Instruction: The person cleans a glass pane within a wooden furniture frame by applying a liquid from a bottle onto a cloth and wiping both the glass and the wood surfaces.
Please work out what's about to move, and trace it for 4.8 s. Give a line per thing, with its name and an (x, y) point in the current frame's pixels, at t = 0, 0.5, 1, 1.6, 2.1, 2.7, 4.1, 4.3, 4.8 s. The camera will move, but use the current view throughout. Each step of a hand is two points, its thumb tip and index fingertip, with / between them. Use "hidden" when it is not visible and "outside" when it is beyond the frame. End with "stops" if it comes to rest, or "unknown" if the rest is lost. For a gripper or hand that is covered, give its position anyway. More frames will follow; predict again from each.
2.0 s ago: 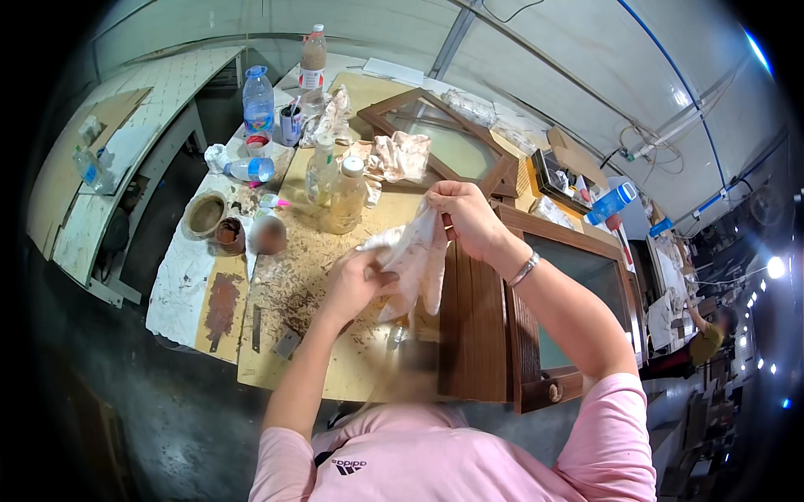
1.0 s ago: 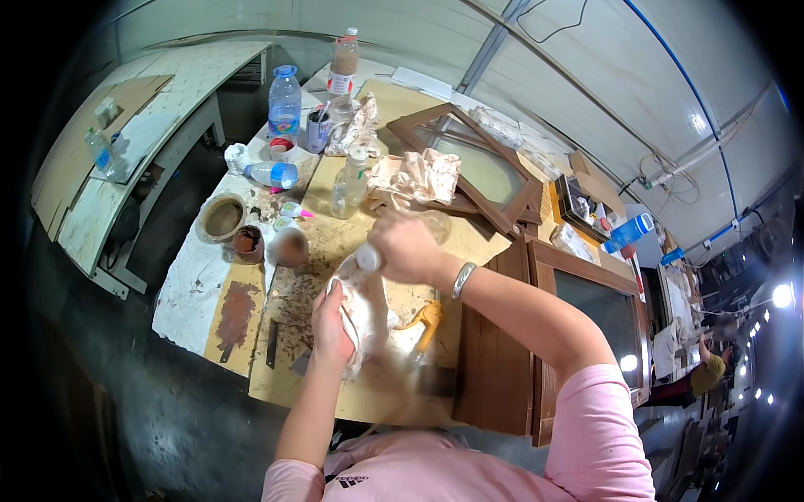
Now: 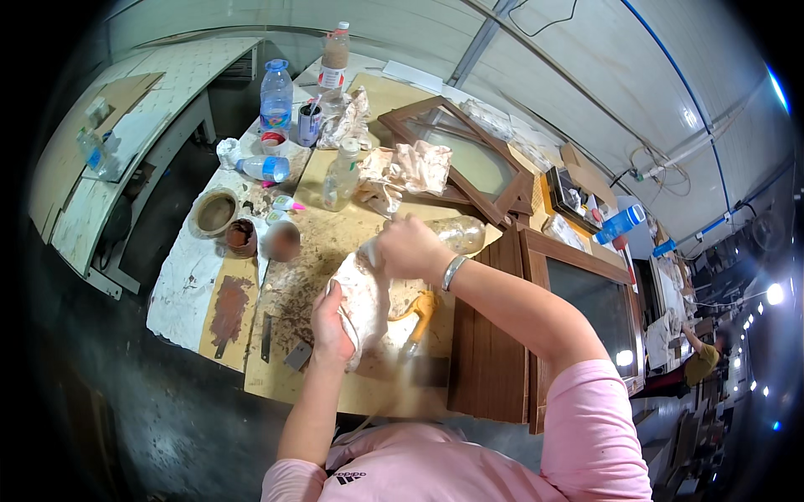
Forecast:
stained white cloth: (359, 299) (363, 306) (516, 352) (519, 343) (498, 361) (530, 300) (560, 403) (611, 366) (602, 363)
white-capped bottle of yellowish liquid: (433, 240) (385, 213) (392, 222) stops
wood-framed glass cabinet door: (588, 314) (588, 314) (589, 336) (575, 338) (564, 332) (562, 332) (583, 330) stops
small grey sanding block: (299, 355) (299, 355) (299, 355) (299, 355) (299, 355) (299, 355) (299, 355) (299, 355) (503, 334)
left hand: (335, 281)/(353, 272) (337, 303)/(353, 291) (507, 412)/(537, 395) (503, 398)/(522, 387) (485, 394)/(505, 375) (523, 335)/(534, 317) (350, 316)/(358, 303) (276, 342)/(260, 333) (469, 341)/(470, 304)
right hand: (395, 260)/(398, 254) (374, 221)/(390, 208) (542, 233)/(541, 242) (536, 222)/(532, 236) (533, 219)/(531, 234) (538, 224)/(534, 239) (616, 365)/(604, 356) (665, 353)/(666, 342) (557, 390)/(574, 361)

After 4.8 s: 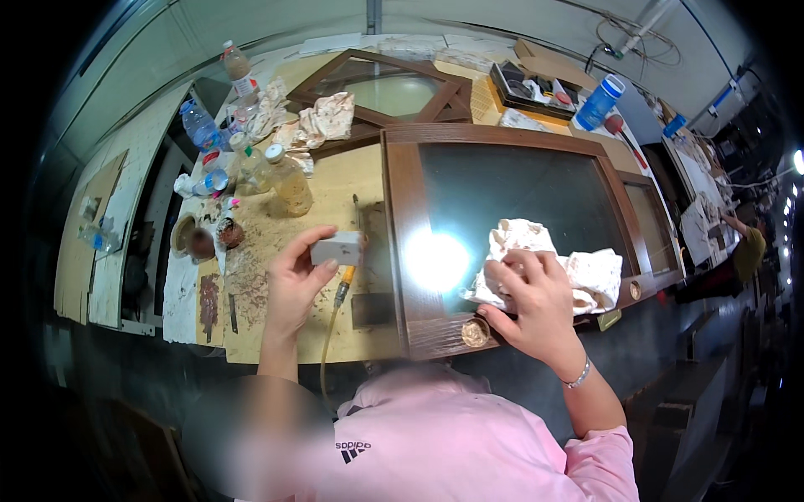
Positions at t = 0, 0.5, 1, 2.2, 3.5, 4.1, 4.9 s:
stained white cloth: (549, 264) (543, 272) (546, 270) (548, 272) (533, 274) (550, 275) (548, 272)
small grey sanding block: (337, 248) (381, 375) (386, 352) (381, 321) (205, 294) (235, 299) (356, 311)
left hand: (337, 266)/(329, 229) (383, 389)/(383, 358) (387, 365)/(380, 334) (383, 331)/(372, 307) (200, 299)/(189, 291) (302, 229)/(297, 200) (349, 319)/(339, 288)
right hand: (487, 309)/(498, 267) (476, 312)/(490, 284) (476, 310)/(490, 281) (477, 313)/(491, 284) (499, 308)/(503, 277) (464, 302)/(488, 281) (473, 304)/(491, 283)

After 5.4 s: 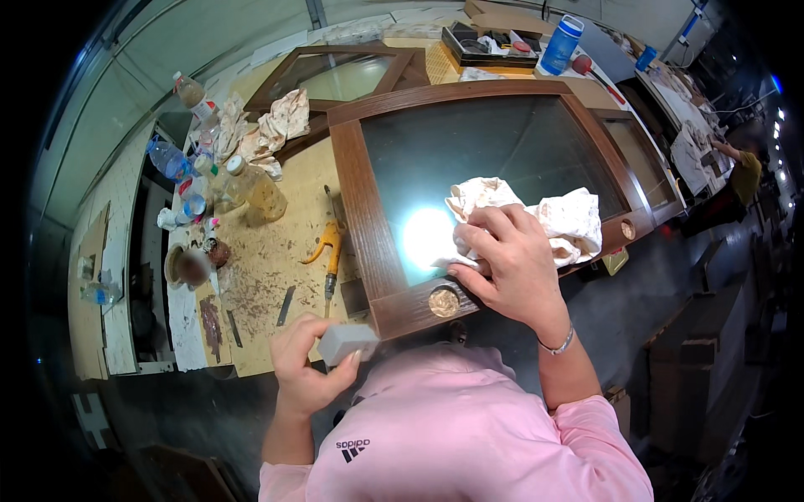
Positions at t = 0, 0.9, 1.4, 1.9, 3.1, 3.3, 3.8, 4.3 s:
stained white cloth: (528, 221) (521, 221) (528, 218) (401, 253) (344, 230) (351, 233) (354, 239) (362, 251)
small grey sanding block: (348, 343) (274, 292) hidden hidden hidden hidden hidden hidden
left hand: (349, 345)/(334, 324) (276, 302)/(267, 284) (246, 273)/(233, 255) (410, 322)/(413, 276) (383, 287)/(375, 248) (380, 290)/(372, 251) (373, 284)/(365, 250) (366, 294)/(364, 268)
right hand: (458, 267)/(469, 240) (466, 264)/(475, 237) (467, 243)/(473, 233) (413, 272)/(433, 251) (417, 273)/(434, 271) stops

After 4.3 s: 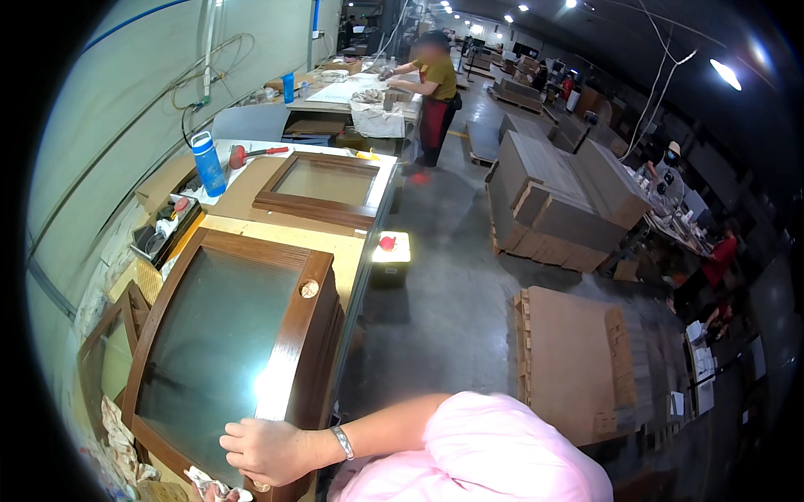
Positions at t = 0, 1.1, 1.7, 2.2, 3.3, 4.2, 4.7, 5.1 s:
stained white cloth: (216, 487) (131, 408) outside outside outside (182, 464) (184, 341) (158, 324)
left hand: outside/(230, 493) (125, 408)/(128, 404) outside outside outside/(221, 495) (197, 475)/(186, 463) (189, 352)/(180, 326) (166, 331)/(163, 310)
right hand: (248, 471)/(252, 462) (266, 460)/(269, 455) (261, 459)/(267, 454) unknown

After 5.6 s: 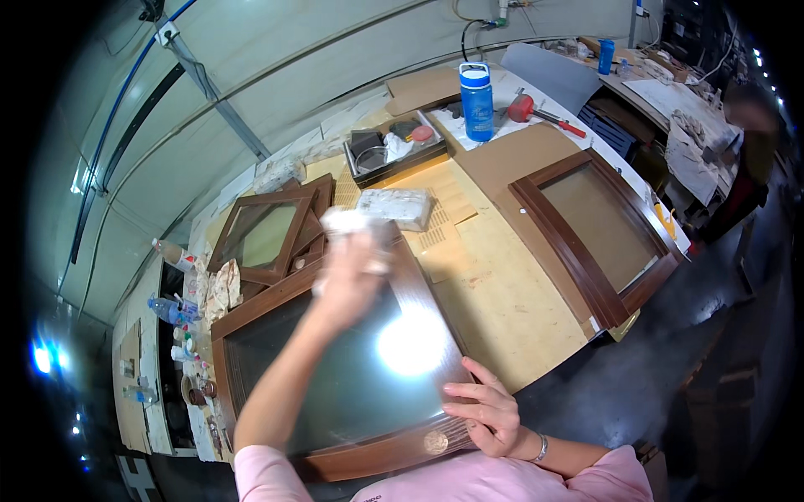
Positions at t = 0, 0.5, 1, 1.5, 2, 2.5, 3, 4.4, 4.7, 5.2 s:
stained white cloth: (354, 238) (414, 305) (295, 331) (305, 369) (359, 286) (400, 342) (338, 353) (196, 408) (229, 418) (226, 414)
wood-framed glass cabinet door: (345, 361) (336, 366) (337, 369) (333, 380) (347, 370) (350, 360) (349, 360) (282, 385) stops
left hand: (376, 274)/(382, 256) (395, 333)/(401, 304) (253, 312)/(282, 300) (256, 345)/(284, 322) (379, 314)/(383, 299) (384, 346)/(398, 332) (327, 349)/(343, 344) (203, 419)/(206, 413) (224, 411)/(222, 404) (213, 405)/(212, 399)
right hand: (473, 415)/(448, 404) (475, 419)/(453, 407) (477, 414)/(454, 405) (361, 333)/(360, 319) (374, 243)/(386, 221) (382, 240)/(391, 218) (378, 239)/(385, 219) (189, 389)/(196, 391) (196, 387)/(202, 388) (220, 388)/(216, 382)

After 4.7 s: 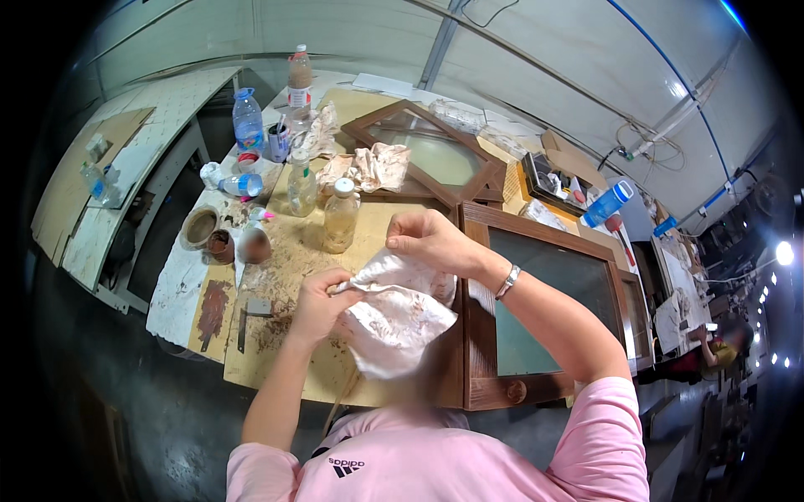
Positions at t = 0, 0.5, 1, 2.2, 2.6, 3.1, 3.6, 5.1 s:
stained white cloth: (396, 311) (352, 302) (359, 294) (368, 259) (348, 260) (368, 295) (350, 286) (345, 287)
white-capped bottle of yellowish liquid: (340, 217) (340, 217) (340, 217) (340, 217) (340, 217) (340, 217) (340, 217) (412, 207)
left hand: (359, 296)/(361, 286) (330, 278)/(335, 269) (331, 284)/(340, 273) (375, 268)/(380, 267) (360, 274)/(368, 260) (376, 289)/(373, 280) (333, 272)/(340, 258) (323, 257)/(339, 250)
right hand: (384, 245)/(393, 253) (382, 266)/(371, 254) (361, 262)/(377, 262) (391, 237)/(379, 235) (375, 271)/(378, 259) (378, 266)/(377, 270) (371, 222)/(378, 206) (373, 240)/(379, 238)

